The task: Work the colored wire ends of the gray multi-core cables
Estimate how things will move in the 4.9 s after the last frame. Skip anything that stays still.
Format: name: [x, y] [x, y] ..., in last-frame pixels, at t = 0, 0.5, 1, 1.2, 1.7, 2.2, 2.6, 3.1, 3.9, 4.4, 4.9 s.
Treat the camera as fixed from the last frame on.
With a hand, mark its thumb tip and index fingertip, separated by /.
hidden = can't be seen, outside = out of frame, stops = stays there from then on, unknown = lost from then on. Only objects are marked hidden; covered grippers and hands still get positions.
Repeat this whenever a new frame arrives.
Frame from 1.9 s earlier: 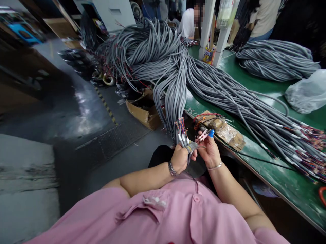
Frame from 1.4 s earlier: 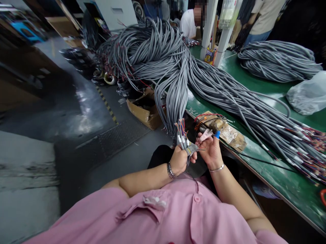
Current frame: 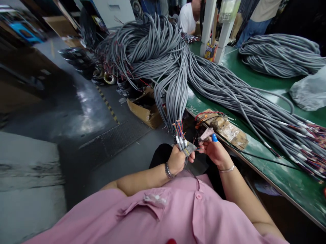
bunch of gray multi-core cables: [181, 140] [192, 147] [185, 141] [189, 145] [182, 142] [181, 142] [180, 142] [185, 144] [180, 142] [180, 139] [188, 136]
left hand: [194, 145]/[193, 151] [202, 158]/[197, 161] [198, 148]/[196, 153] [199, 153]/[197, 158] [195, 149]/[194, 153] [193, 148]/[193, 152] [193, 147]/[192, 151] [197, 150]/[194, 155] [193, 146]/[191, 150] [193, 146]/[191, 148] [199, 143]/[199, 146]
right hand: [213, 136]/[204, 141] [197, 151]/[196, 153] [203, 150]/[202, 149] [200, 149]/[199, 150] [199, 147]/[199, 148] [196, 146]/[198, 149] [197, 146]/[198, 149] [195, 146]/[197, 149] [197, 148]/[197, 149] [210, 141]/[204, 145] [212, 131]/[206, 135]

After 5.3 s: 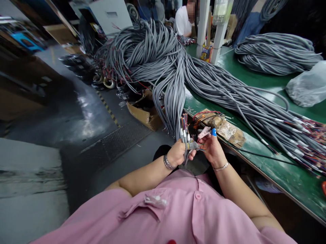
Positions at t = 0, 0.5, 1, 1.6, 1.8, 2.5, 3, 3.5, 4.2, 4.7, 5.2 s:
bunch of gray multi-core cables: [185, 136] [182, 136] [183, 137] [179, 137] [180, 136] [180, 137] [180, 139] [190, 148] [182, 144] [179, 142] [184, 146]
left hand: [197, 144]/[196, 147] [196, 142]/[195, 145] [197, 143]/[195, 146] [193, 141]/[193, 144] [194, 140]/[193, 142] [194, 141]/[194, 144] [194, 143]/[194, 146] [201, 157]/[197, 163] [195, 150]/[195, 155] [192, 145]/[192, 148] [193, 148]/[194, 150]
right hand: [213, 130]/[203, 134] [209, 131]/[204, 135] [212, 129]/[204, 132] [212, 130]/[205, 133] [211, 129]/[205, 133] [210, 128]/[206, 131] [214, 131]/[205, 135] [196, 149]/[197, 151] [198, 149]/[198, 151] [196, 144]/[196, 146] [198, 144]/[196, 146]

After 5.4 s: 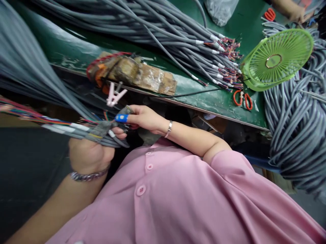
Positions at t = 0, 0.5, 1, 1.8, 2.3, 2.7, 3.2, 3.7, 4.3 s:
bunch of gray multi-core cables: [80, 130] [67, 128] [74, 131] [72, 131] [64, 128] [71, 114] [79, 112] [61, 124] [71, 119]
left hand: [111, 124]/[114, 124] [97, 123]/[111, 125] [107, 124]/[116, 127] [101, 124]/[112, 128] [95, 124]/[105, 127] [100, 116]/[112, 120] [109, 116]/[117, 119] [96, 119]/[110, 123] [102, 113]/[114, 117]
right hand: [121, 119]/[124, 121] [118, 120]/[125, 122] [99, 121]/[113, 123] [102, 119]/[111, 122] [126, 101]/[123, 108] [122, 87]/[118, 101] [118, 81]/[118, 94] [121, 87]/[116, 93] [115, 82]/[115, 94]

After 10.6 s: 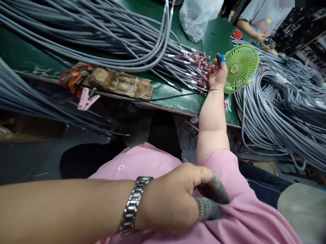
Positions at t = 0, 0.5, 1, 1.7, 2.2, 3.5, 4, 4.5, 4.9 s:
right hand: [222, 59]/[217, 60] [228, 61]/[224, 61] [233, 64]/[230, 64] [226, 63]/[226, 60] [223, 59]/[218, 60] [220, 59]/[213, 61] [220, 57]/[216, 61] [228, 61]/[218, 62] [217, 59]/[214, 61]

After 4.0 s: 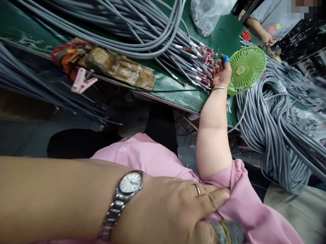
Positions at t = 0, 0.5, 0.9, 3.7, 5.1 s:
right hand: [228, 55]/[224, 59] [236, 61]/[226, 61] [226, 58]/[222, 59] [90, 128]/[85, 123] [32, 120]/[37, 119]

